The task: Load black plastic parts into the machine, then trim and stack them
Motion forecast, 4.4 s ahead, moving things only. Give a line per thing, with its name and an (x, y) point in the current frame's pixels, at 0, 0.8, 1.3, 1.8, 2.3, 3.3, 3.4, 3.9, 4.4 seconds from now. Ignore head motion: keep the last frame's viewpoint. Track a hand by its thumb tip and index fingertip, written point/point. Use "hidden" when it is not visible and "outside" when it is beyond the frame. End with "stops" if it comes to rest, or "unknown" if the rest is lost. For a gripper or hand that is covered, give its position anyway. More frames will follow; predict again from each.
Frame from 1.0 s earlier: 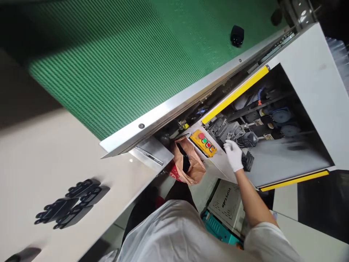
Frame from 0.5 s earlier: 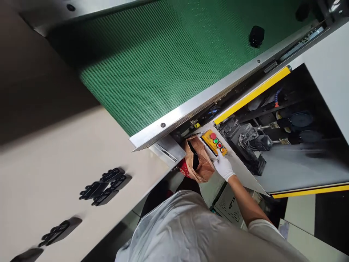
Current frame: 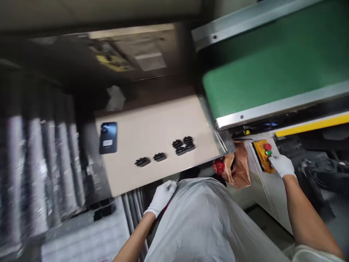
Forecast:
black plastic part: (143, 162) (150, 185) (171, 199) (184, 211) (181, 231) (152, 201) (126, 214) (26, 215) outside
black air blow gun: hidden (223, 158) (234, 174) (214, 201) (213, 209) (189, 184) (182, 178) (176, 175) (188, 182)
left hand: (179, 180)/(178, 182) (157, 185)/(150, 188) (174, 202)/(172, 194) (190, 217)/(184, 211) (187, 233)/(185, 232) (156, 212)/(151, 198) (121, 221)/(123, 208) unknown
right hand: (265, 158)/(264, 158) (216, 158)/(219, 157) (231, 176)/(231, 174) (213, 208)/(215, 200) (218, 215)/(217, 212) (189, 193)/(193, 185) (180, 190)/(186, 183) (172, 185)/(178, 177) (182, 191)/(188, 183)

